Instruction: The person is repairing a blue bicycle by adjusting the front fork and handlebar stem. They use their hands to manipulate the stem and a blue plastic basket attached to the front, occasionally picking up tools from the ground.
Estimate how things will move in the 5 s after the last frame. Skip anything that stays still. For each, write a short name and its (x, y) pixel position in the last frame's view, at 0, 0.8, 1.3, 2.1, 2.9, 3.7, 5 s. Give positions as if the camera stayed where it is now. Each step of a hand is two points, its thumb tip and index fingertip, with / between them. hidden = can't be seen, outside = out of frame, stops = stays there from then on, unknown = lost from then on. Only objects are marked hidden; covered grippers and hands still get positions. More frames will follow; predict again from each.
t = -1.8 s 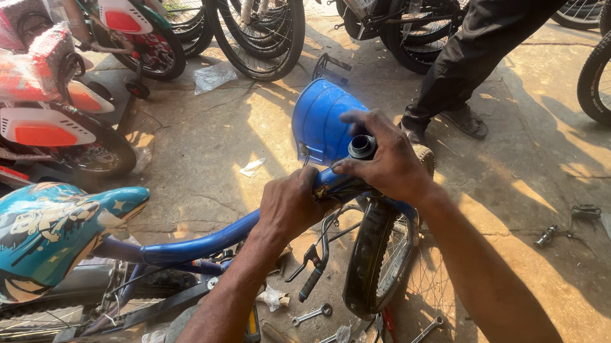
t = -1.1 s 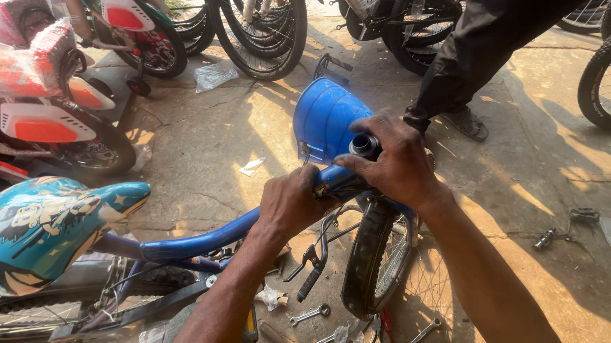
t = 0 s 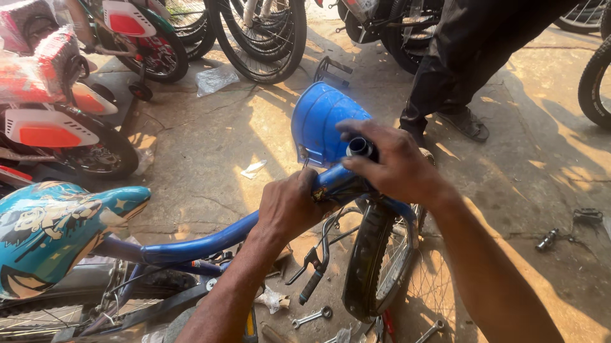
blue bicycle: (244, 229) (245, 228) (244, 230) (243, 223) (242, 225) (264, 231) (229, 241)
bicycle front wheel: (384, 250) (384, 250) (384, 250) (384, 250) (384, 250) (408, 237) (403, 262)
left hand: (337, 203)/(315, 183) (336, 204)/(313, 185) (334, 205)/(313, 185) (334, 201)/(313, 177) (343, 194)/(317, 154) (375, 174)/(370, 149) (351, 182)/(343, 142)
right hand: (342, 163)/(343, 126) (341, 162)/(350, 125) (336, 162)/(341, 131) (337, 164)/(349, 130) (386, 126)/(378, 121) (446, 214)/(446, 198) (431, 251)/(433, 234)

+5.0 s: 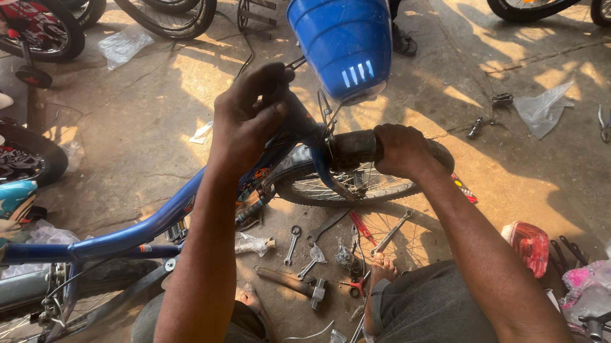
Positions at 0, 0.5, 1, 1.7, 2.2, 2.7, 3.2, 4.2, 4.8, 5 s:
blue bicycle: (196, 195) (199, 190) (214, 173) (212, 175) (218, 170) (217, 175) (229, 173) (236, 176) (232, 180) (234, 172)
bicycle front wheel: (361, 173) (362, 172) (358, 176) (360, 175) (363, 168) (369, 183) (362, 170) stops
left hand: (293, 101)/(276, 65) (296, 96)/(281, 64) (261, 109)/(251, 98) (252, 104)/(246, 93) (272, 86)/(260, 74) (261, 106)/(258, 92) (277, 88)/(269, 71) (301, 136)/(304, 133) (300, 137)/(303, 140) (307, 130)/(307, 134)
right hand: (382, 158)/(381, 143) (383, 154)/(382, 140) (375, 154)/(376, 142) (374, 150)/(374, 136) (380, 138)/(375, 125) (384, 179)/(387, 158) (382, 139)/(373, 124) (382, 181)/(381, 145) stops

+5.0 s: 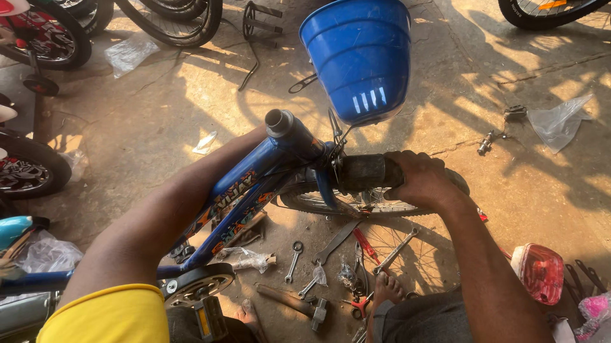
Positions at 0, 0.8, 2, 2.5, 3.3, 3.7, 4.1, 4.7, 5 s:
blue bicycle: (234, 192) (229, 197) (221, 201) (226, 201) (216, 203) (218, 200) (194, 219) (197, 214) (197, 211)
blue plastic basket: (358, 59) (358, 59) (358, 59) (347, 66) (355, 78) (352, 103) (350, 102) (358, 95) (361, 89)
handlebar with black grips: hidden (251, 117) (148, 144) (213, 163) (263, 226) stops
bicycle front wheel: (368, 191) (374, 195) (368, 197) (358, 200) stops
left hand: (311, 146)/(312, 150) (269, 100)/(270, 118) (104, 145)/(134, 143) (202, 187)/(213, 185) (232, 195)/(222, 183) (238, 186)/(221, 161) (297, 146)/(267, 89) (306, 148)/(274, 91) (304, 148)/(273, 92)
right hand: (387, 199)/(386, 160) (385, 200)/(386, 163) (389, 190)/(387, 156) (393, 58)/(399, 46) (360, 62)/(397, 26) (367, 153)/(402, 137) (379, 155)/(404, 132) (382, 153)/(415, 142) (384, 154)/(418, 142)

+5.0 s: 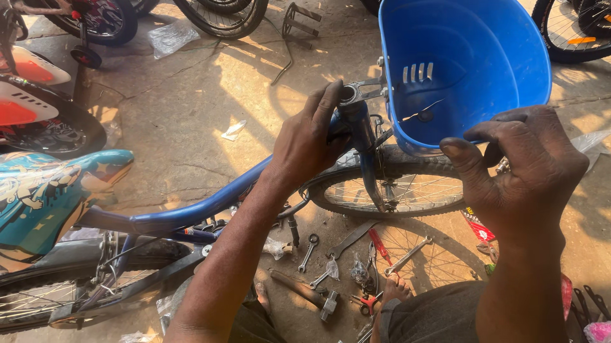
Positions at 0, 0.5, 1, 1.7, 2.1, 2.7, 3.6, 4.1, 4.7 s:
blue bicycle: (248, 181) (245, 184) (301, 184) (289, 199) (284, 199) (285, 200) (287, 196) (292, 188) (244, 187)
blue plastic basket: (460, 71) (459, 69) (438, 71) hidden hidden hidden (455, 70) stops
metal lock nut: hidden hidden hidden hidden hidden hidden (341, 238) (343, 190) (348, 97)
left hand: (350, 138)/(335, 81) (349, 136)/(338, 81) (341, 134)/(350, 99) (330, 137)/(336, 124) (322, 136)/(320, 132) (324, 134)/(319, 137) (337, 134)/(328, 87) (335, 130)/(331, 93) (348, 135)/(343, 87)
right hand: (442, 143)/(472, 137) (444, 132)/(469, 131) (454, 153)/(486, 138) (425, 254)/(423, 245) (381, 285)/(375, 276) (364, 293)/(367, 287) (328, 246)/(336, 234) (323, 118)/(322, 107) (365, 102)/(353, 99)

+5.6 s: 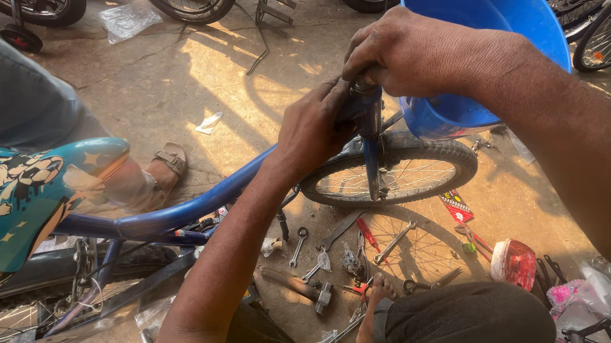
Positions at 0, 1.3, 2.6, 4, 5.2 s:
blue bicycle: (243, 181) (244, 179) (243, 179) (234, 183) (314, 158)
metal lock nut: (363, 84) (362, 82) (360, 80) hidden (337, 56)
left hand: (355, 122)/(352, 74) (352, 124)/(353, 69) (354, 123)/(349, 66) (340, 120)/(335, 96) (351, 89)/(351, 68)
right hand: (365, 77)/(349, 72) (361, 81)/(364, 65) (371, 79)/(355, 73) (332, 98)/(342, 82) (398, 107)/(401, 100)

